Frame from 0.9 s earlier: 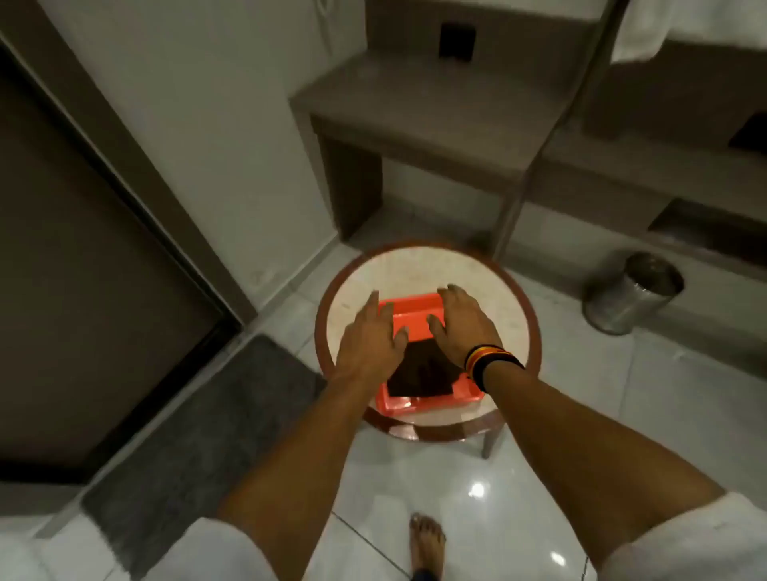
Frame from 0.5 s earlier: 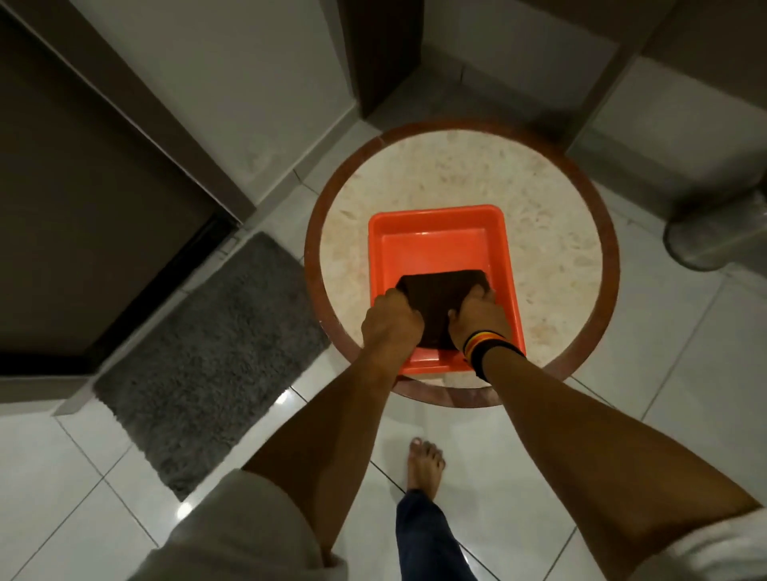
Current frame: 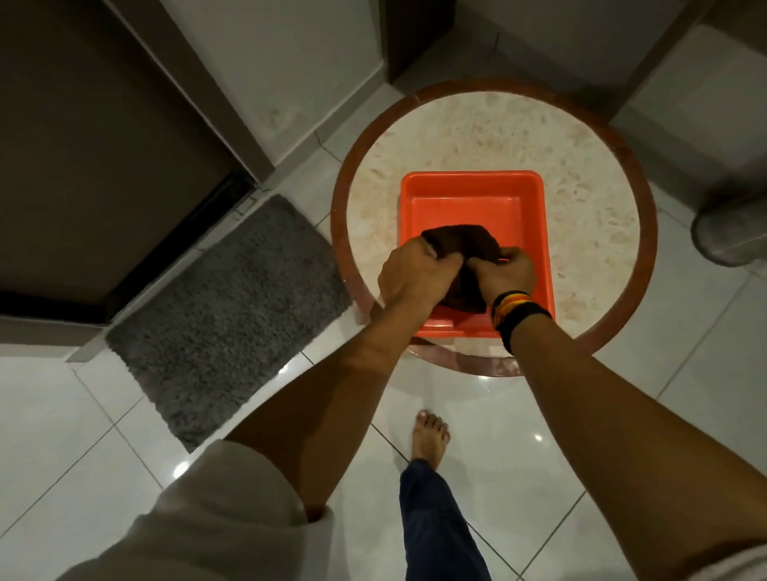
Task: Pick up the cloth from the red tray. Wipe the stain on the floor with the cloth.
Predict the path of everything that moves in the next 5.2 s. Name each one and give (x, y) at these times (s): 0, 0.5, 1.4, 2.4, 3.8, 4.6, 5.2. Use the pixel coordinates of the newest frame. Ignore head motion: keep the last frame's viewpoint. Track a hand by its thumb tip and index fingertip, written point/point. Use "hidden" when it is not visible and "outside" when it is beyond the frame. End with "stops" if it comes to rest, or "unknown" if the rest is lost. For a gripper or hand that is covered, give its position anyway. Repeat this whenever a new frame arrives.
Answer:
dark brown cloth: (463, 266) (230, 481) (311, 484) (287, 464) (239, 464) (275, 468) (297, 520)
left hand: (458, 252)/(442, 261) (214, 474)/(202, 475) (277, 514)/(234, 506) (275, 531)/(226, 505) (271, 529)/(222, 506) (274, 531)/(225, 507) (270, 534)/(241, 520)
right hand: (469, 263)/(486, 258) (260, 460)/(283, 425) (304, 489)/(331, 468) (287, 478)/(276, 455) (238, 482)/(222, 465) (271, 483)/(264, 459) (298, 525)/(286, 497)

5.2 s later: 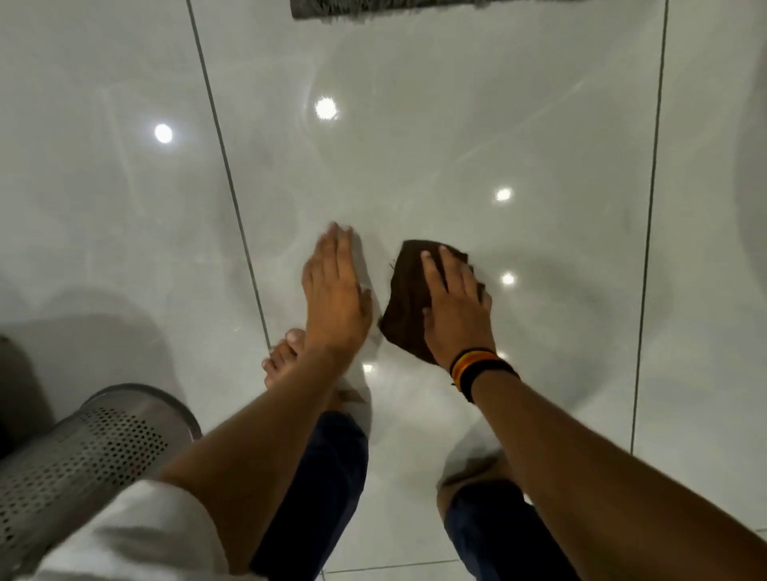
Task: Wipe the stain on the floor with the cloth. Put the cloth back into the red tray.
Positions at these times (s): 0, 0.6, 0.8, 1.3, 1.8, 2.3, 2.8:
dark brown cloth: (428, 300) (608, 534) hidden hidden hidden hidden hidden
left hand: (376, 288)/(340, 229) (413, 293)/(427, 321) unknown
right hand: (425, 309)/(432, 253) (632, 575)/(603, 461) unknown

